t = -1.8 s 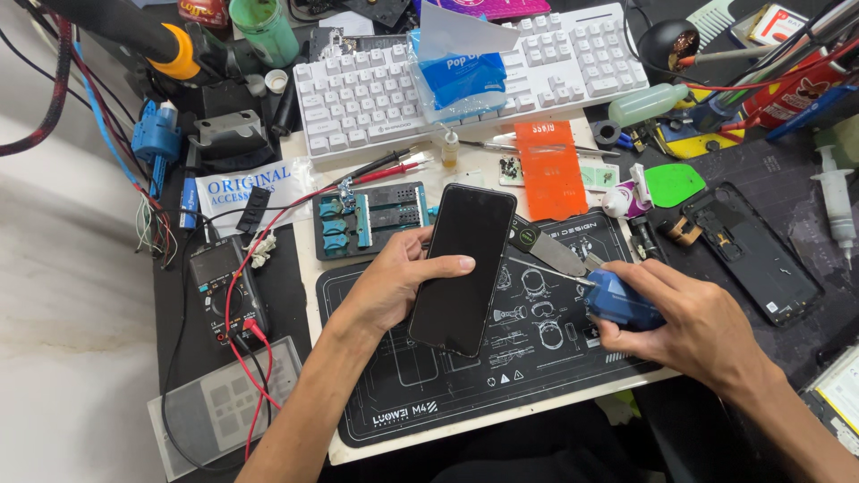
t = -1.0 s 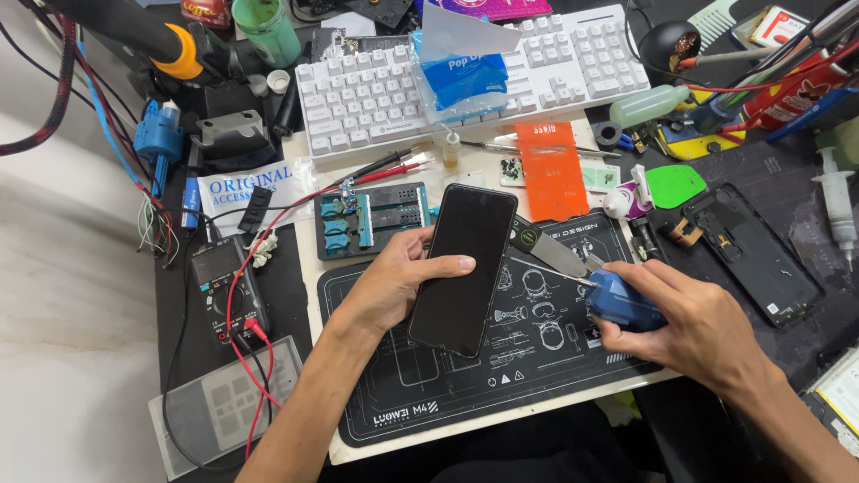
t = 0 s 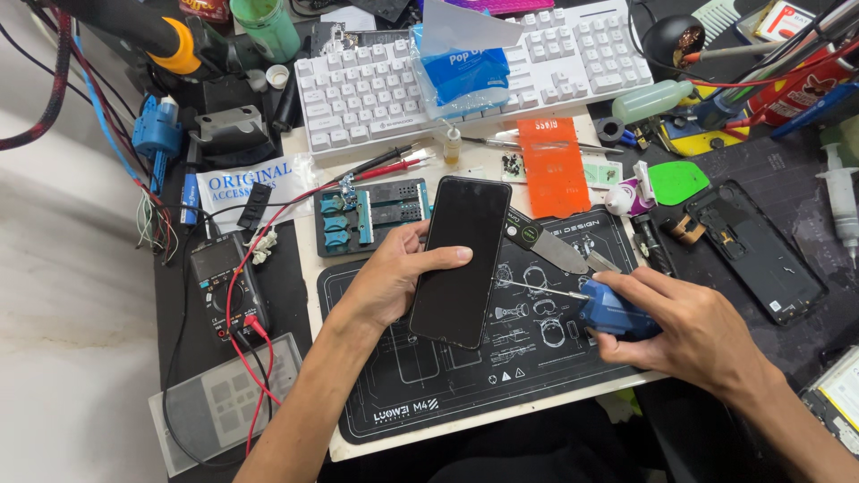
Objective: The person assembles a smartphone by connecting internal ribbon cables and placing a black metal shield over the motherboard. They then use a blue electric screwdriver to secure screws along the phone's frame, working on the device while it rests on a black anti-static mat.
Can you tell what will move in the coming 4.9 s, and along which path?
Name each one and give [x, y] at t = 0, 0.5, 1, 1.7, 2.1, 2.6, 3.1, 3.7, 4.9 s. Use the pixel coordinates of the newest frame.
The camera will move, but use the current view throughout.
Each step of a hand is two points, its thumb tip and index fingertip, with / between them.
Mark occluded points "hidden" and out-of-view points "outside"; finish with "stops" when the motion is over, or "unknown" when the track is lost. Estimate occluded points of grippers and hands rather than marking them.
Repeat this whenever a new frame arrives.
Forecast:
black smartphone: [460, 262] [458, 261] [457, 258] [458, 258] [458, 260] [468, 261] [503, 306] [501, 311] [497, 314]
blue electric screwdriver: [617, 311] [614, 317] [613, 321] [614, 317] [616, 312] [622, 313] [658, 283] [657, 288] [663, 294]
left hand: [464, 257]/[467, 235] [463, 254]/[466, 234] [459, 251]/[464, 231] [459, 251]/[464, 231] [461, 253]/[466, 231] [472, 258]/[476, 231] [512, 317]/[514, 266] [509, 317]/[492, 260] [538, 264]/[536, 255]
right hand: [599, 339]/[599, 277] [598, 341]/[593, 287] [601, 347]/[590, 288] [601, 343]/[595, 288] [600, 336]/[599, 283] [607, 334]/[602, 276] [629, 308]/[641, 251] [625, 312]/[634, 252] [636, 325]/[633, 254]

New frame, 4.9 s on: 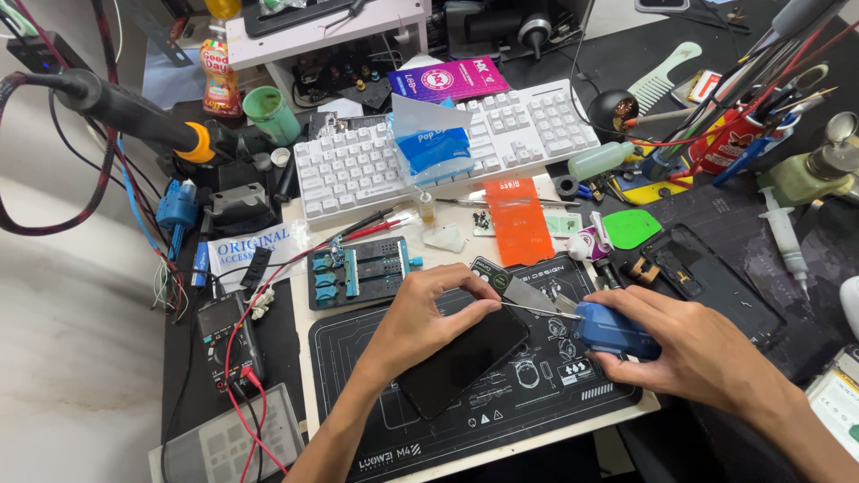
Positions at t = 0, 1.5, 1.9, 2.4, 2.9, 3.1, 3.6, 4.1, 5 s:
blue electric screwdriver: [615, 331] [632, 316] [613, 323] [608, 320] [609, 326] [650, 382] [600, 344] [599, 320] [659, 343]
left hand: [494, 308]/[493, 300] [482, 281]/[491, 266] [496, 300]/[497, 296] [485, 294]/[486, 291] [480, 287]/[482, 289] [483, 299]/[486, 297] [472, 288]/[475, 289] [468, 279]/[471, 281] [441, 248]/[446, 271]
right hand: [594, 362]/[586, 295] [612, 342]/[611, 279] [593, 352]/[588, 288] [591, 348]/[585, 284] [588, 356]/[584, 296] [614, 340]/[579, 375] [573, 369]/[596, 332] [597, 344]/[603, 297] [631, 361]/[600, 319]

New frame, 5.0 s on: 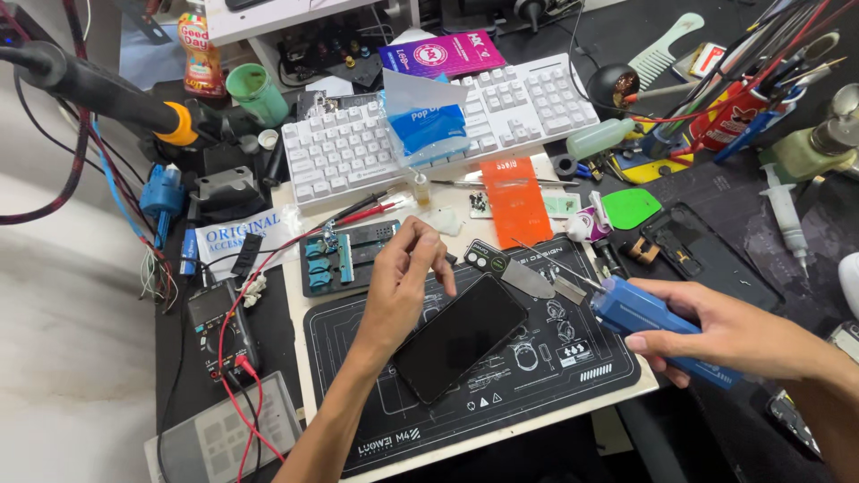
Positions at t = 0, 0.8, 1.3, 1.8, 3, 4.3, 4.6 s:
blue electric screwdriver: [655, 326] [700, 287] [705, 321] [707, 313] [733, 296] [665, 306] [662, 293]
left hand: [433, 234]/[440, 257] [575, 255]/[580, 228] [578, 272]/[576, 261] [562, 262]/[564, 257] [577, 272]/[575, 267] [518, 236]/[520, 159] [532, 208]/[533, 248]
right hand: [627, 344]/[596, 303] [666, 320]/[673, 287] [673, 344]/[669, 313] [682, 345]/[667, 304] [699, 332]/[693, 286] [639, 341]/[627, 288] [630, 324]/[628, 281]

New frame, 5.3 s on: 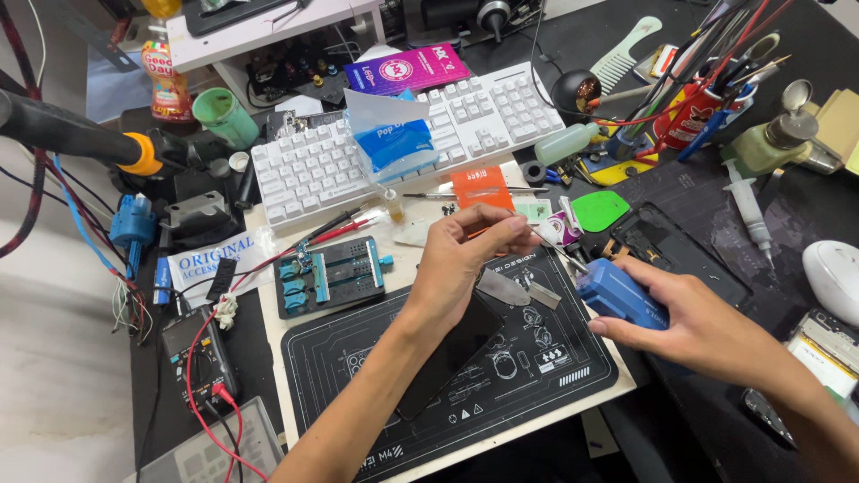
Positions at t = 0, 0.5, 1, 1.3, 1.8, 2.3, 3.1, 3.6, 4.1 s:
black smartphone: [447, 356] [447, 356] [447, 356] [447, 356] [447, 356] [446, 353] [403, 292] stops
blue electric screwdriver: [623, 297] [612, 299] [618, 298] [621, 301] [618, 301] [613, 308] [588, 323] [560, 332] [560, 333]
left hand: [514, 223]/[522, 224] [502, 219]/[509, 222] [492, 218]/[496, 219] [440, 199]/[440, 208] [420, 319]/[417, 277] [449, 363]/[426, 300] [405, 286]/[417, 266] [411, 319]/[410, 263] [412, 321]/[415, 264]
right hand: [592, 329]/[590, 283] [577, 328]/[592, 289] [587, 331]/[602, 285] [588, 333]/[600, 276] [583, 335]/[602, 295] [579, 341]/[595, 294] [561, 349]/[564, 301] [547, 360]/[543, 305] [544, 363]/[539, 300]

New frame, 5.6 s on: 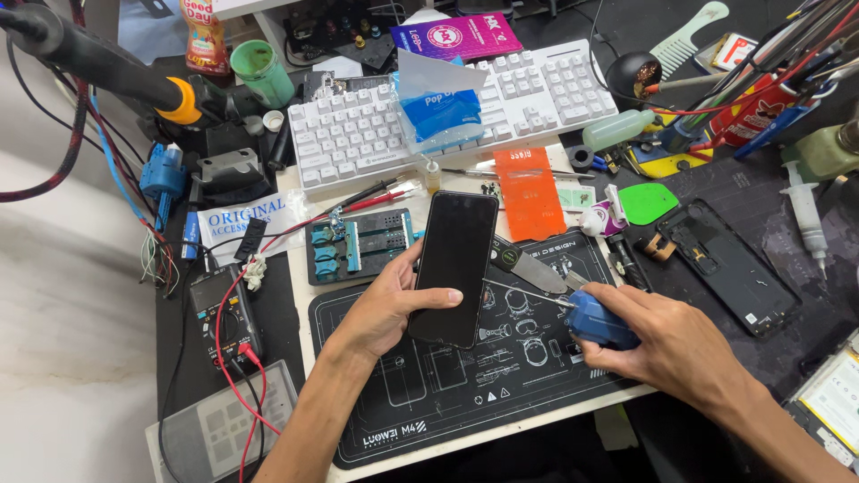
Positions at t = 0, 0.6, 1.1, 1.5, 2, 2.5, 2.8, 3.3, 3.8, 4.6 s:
black smartphone: [454, 268] [449, 263] [445, 260] [444, 258] [441, 257] [440, 258] [439, 256] [441, 256] [439, 253] [435, 250]
blue electric screwdriver: [601, 322] [595, 329] [594, 330] [593, 330] [592, 332] [590, 333] [590, 338] stops
left hand: [454, 300]/[453, 238] [451, 294]/[450, 234] [448, 290]/[447, 234] [449, 287]/[452, 230] [447, 286]/[448, 231] [446, 287]/[447, 230] [444, 284]/[446, 231] [447, 283]/[450, 231] [444, 281]/[446, 230] [446, 274]/[434, 219]
right hand: [580, 349]/[582, 285] [579, 356]/[578, 296] [578, 358]/[577, 298] [575, 359]/[572, 296] [570, 362]/[568, 298] [568, 363]/[567, 300] stops

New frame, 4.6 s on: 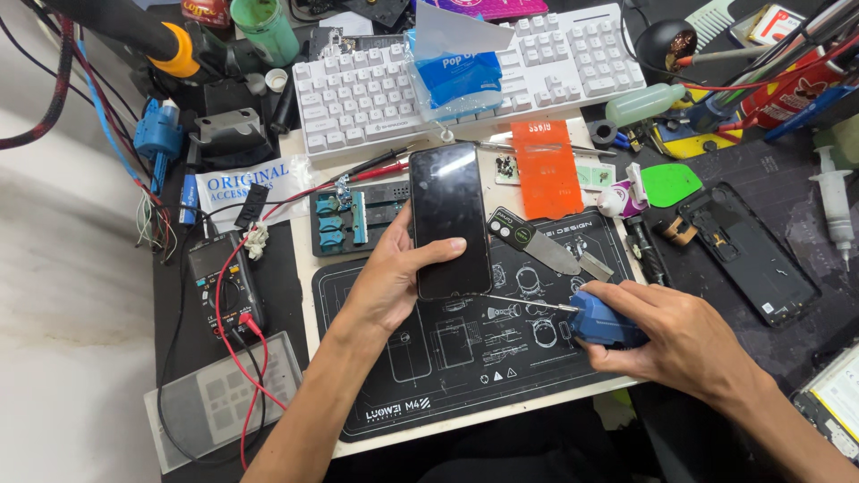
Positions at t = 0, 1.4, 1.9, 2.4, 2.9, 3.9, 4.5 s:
black smartphone: [450, 221] [425, 234] [424, 239] [460, 226] [459, 245] [449, 305] [455, 299]
blue electric screwdriver: [607, 322] [583, 333] [577, 340] [658, 285] [708, 259] [635, 289] [626, 299]
left hand: [462, 247]/[449, 189] [447, 241]/[417, 201] [446, 241]/[416, 206] [489, 272]/[447, 198] [470, 206]/[472, 183] [477, 250]/[485, 239] [484, 246]/[489, 232]
right hand: [585, 347]/[584, 284] [565, 359]/[567, 296] [560, 366]/[559, 300] [622, 306]/[637, 253] [667, 284]/[684, 226] [611, 316]/[616, 254] [601, 325]/[602, 259]

